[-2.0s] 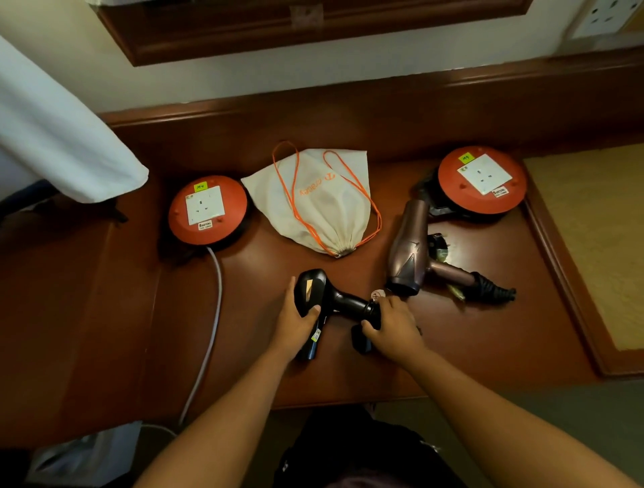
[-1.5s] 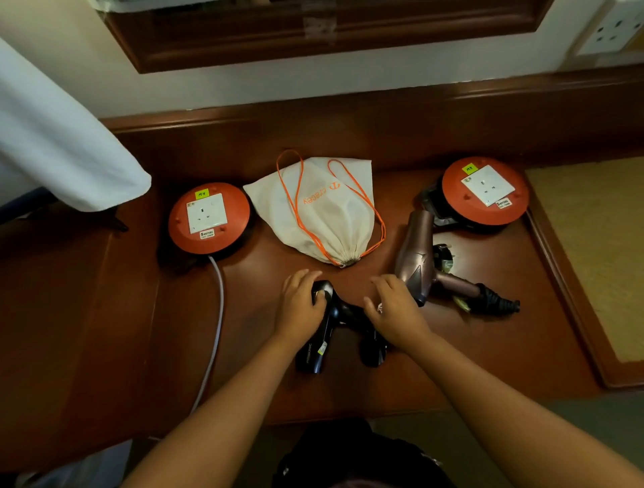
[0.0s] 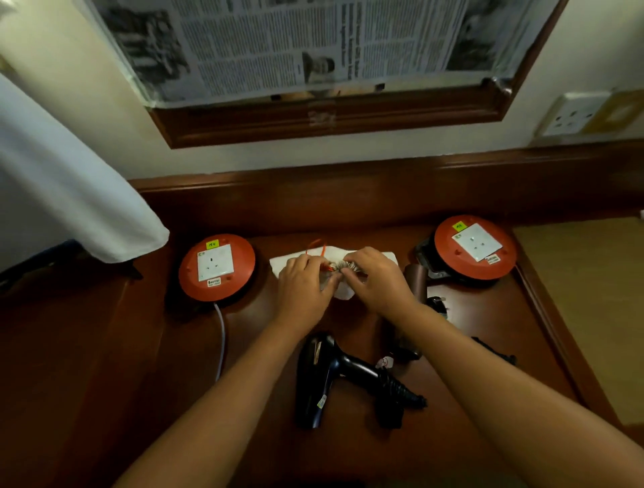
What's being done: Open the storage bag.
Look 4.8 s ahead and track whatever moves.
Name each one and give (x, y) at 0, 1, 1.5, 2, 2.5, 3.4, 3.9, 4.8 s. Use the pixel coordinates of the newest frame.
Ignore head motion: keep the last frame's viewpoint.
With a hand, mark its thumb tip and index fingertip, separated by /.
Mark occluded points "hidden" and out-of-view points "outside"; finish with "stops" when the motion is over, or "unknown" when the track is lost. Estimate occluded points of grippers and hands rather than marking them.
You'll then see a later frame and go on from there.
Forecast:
white drawstring storage bag: (332, 264) (343, 291) (339, 292) (335, 286) (339, 289) (340, 284) (327, 287) (324, 282)
left hand: (338, 272)/(326, 262) (336, 246)/(334, 251) (329, 246)/(326, 253) (329, 241)/(322, 250) (319, 246)/(314, 254) (323, 244)/(318, 252) (298, 233)/(292, 262) (280, 230)/(282, 227)
right hand: (342, 268)/(344, 257) (351, 246)/(352, 250) (349, 240)/(348, 240) (344, 239)/(342, 238) (348, 242)/(343, 242) (353, 238)/(350, 239) (343, 237)/(341, 240) (348, 243)/(344, 226)

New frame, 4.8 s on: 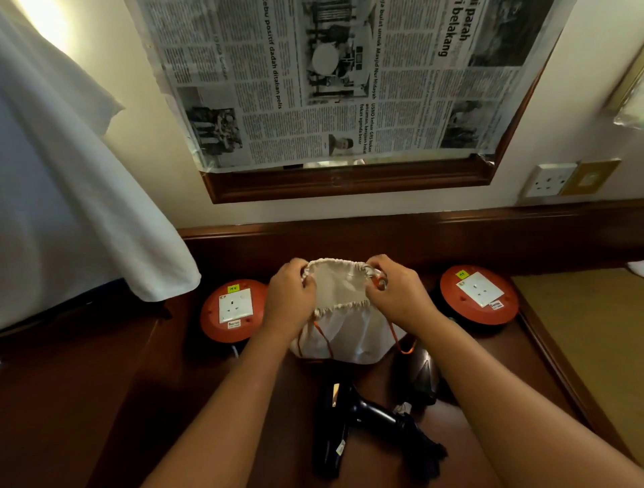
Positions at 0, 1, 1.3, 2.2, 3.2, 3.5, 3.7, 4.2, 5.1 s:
left hand: (308, 271)/(309, 268) (303, 269)/(309, 274) (312, 283)/(315, 267) (322, 270)/(322, 281) (308, 276)/(312, 269) (337, 269)/(335, 256) (316, 281)/(304, 255) (307, 272)/(308, 276) (298, 274)/(309, 270)
right hand: (367, 282)/(364, 268) (380, 274)/(383, 285) (384, 275)/(381, 280) (381, 280)/(378, 283) (393, 278)/(393, 299) (349, 279)/(346, 267) (364, 262)/(360, 275) (372, 291)/(369, 262) (388, 262)/(379, 233)

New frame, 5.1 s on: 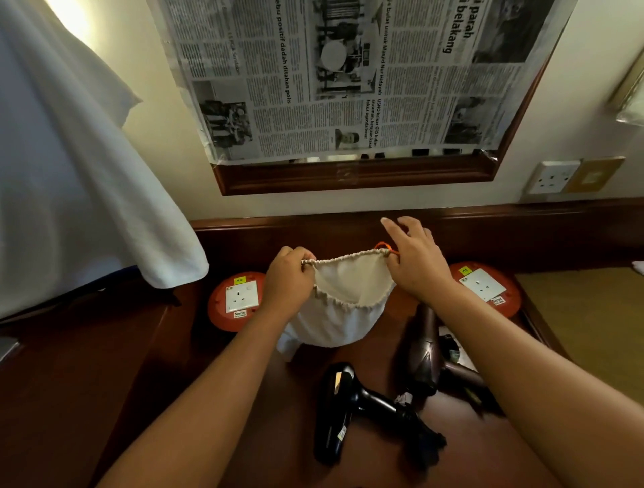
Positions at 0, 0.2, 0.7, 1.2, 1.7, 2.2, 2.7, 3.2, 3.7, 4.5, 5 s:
white drawstring storage bag: (340, 305) (333, 309) (332, 313) (328, 309) (339, 304) (338, 299) (360, 307) (353, 299) (307, 313) (340, 295) (353, 278)
left hand: (304, 263)/(314, 259) (311, 253)/(324, 253) (294, 264)/(295, 278) (264, 275)/(267, 284) (264, 268)/(264, 290) (238, 269)/(243, 270) (363, 261)/(356, 255) (310, 227)/(314, 233) (292, 230)/(299, 235) (278, 253)/(287, 249) (264, 256)/(271, 260)
right hand: (390, 252)/(383, 224) (356, 276)/(353, 265) (372, 261)/(377, 278) (404, 263)/(407, 276) (412, 267)/(406, 268) (426, 243)/(418, 246) (381, 248)/(378, 243) (410, 256)/(406, 257) (322, 299)/(338, 283) (399, 263)/(396, 261) (426, 232)/(424, 237)

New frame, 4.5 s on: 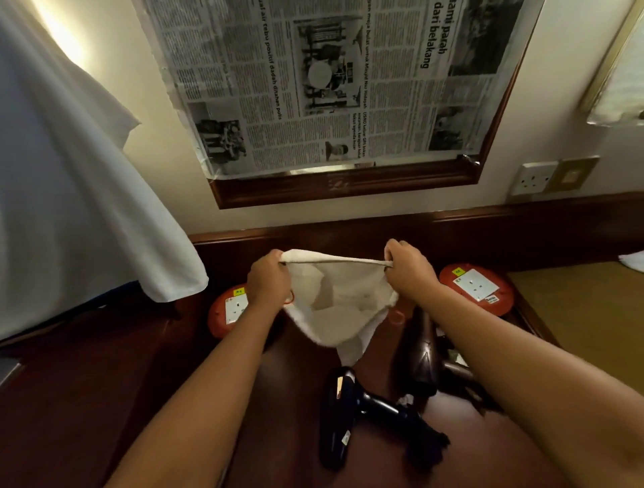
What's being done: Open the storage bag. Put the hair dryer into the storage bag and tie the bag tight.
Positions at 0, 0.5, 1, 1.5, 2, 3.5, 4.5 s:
white drawstring storage bag: (337, 300) (349, 283) (350, 251) (347, 321) (347, 325) (357, 326) (357, 326)
metallic brown hair dryer: (425, 358) (425, 358) (425, 358) (425, 358) (425, 358) (503, 316) (549, 360)
left hand: (275, 262)/(284, 257) (261, 265)/(269, 269) (265, 235)/(270, 218) (291, 361)/(295, 350) (302, 371)/(305, 360) (430, 372)/(407, 363) (366, 384)/(363, 373)
right hand: (392, 266)/(389, 264) (416, 235)/(415, 240) (423, 201)/(422, 193) (409, 344)/(402, 344) (411, 358)/(405, 350) (446, 381)/(447, 339) (495, 390)/(494, 346)

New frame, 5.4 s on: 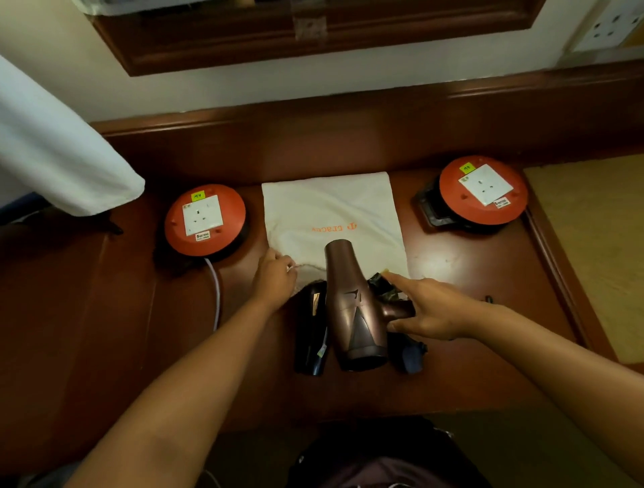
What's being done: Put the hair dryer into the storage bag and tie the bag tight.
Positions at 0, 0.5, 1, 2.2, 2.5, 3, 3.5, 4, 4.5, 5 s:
white drawstring storage bag: (330, 219) (336, 217) (345, 217) (356, 227) (350, 226) (349, 221) stops
metallic brown hair dryer: (356, 310) (340, 240) (379, 225) (398, 238) (396, 219) (398, 214) (400, 238) (396, 229) (394, 206) (396, 209)
left hand: (292, 269)/(291, 270) (309, 231)/(315, 229) (342, 242)/(344, 232) (397, 319)/(378, 300) (391, 321)/(374, 312) (334, 260)/(317, 243) (293, 288)/(293, 274) (384, 301)/(374, 274) (382, 293)/(379, 272) (386, 319)/(384, 306)
right hand: (385, 326)/(379, 265) (367, 314)/(360, 264) (394, 264)/(414, 244) (395, 309)/(399, 266) (389, 280)/(399, 256) (384, 275)/(400, 257) (378, 265)/(399, 258) (396, 282)/(402, 255) (387, 269)/(415, 225) (385, 266)/(404, 230)

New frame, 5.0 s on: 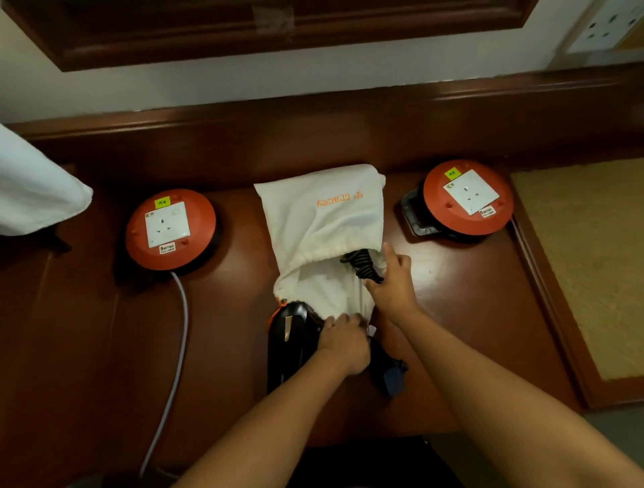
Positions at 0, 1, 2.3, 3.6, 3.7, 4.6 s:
black hair dryer: (300, 335) (300, 335) (300, 335) (299, 352) (298, 352) (295, 337)
white drawstring storage bag: (324, 233) (328, 239) (327, 240) (332, 250) stops
left hand: (366, 337)/(364, 322) (272, 265)/(273, 283) (305, 296)/(292, 290) (292, 373)/(260, 343) (292, 377)/(258, 343) (270, 348)/(254, 327)
right hand: (365, 281)/(385, 242) (386, 282)/(395, 277) (371, 292)/(378, 271) (362, 363)/(372, 325) (361, 363)/(375, 330) (359, 369)/(360, 337)

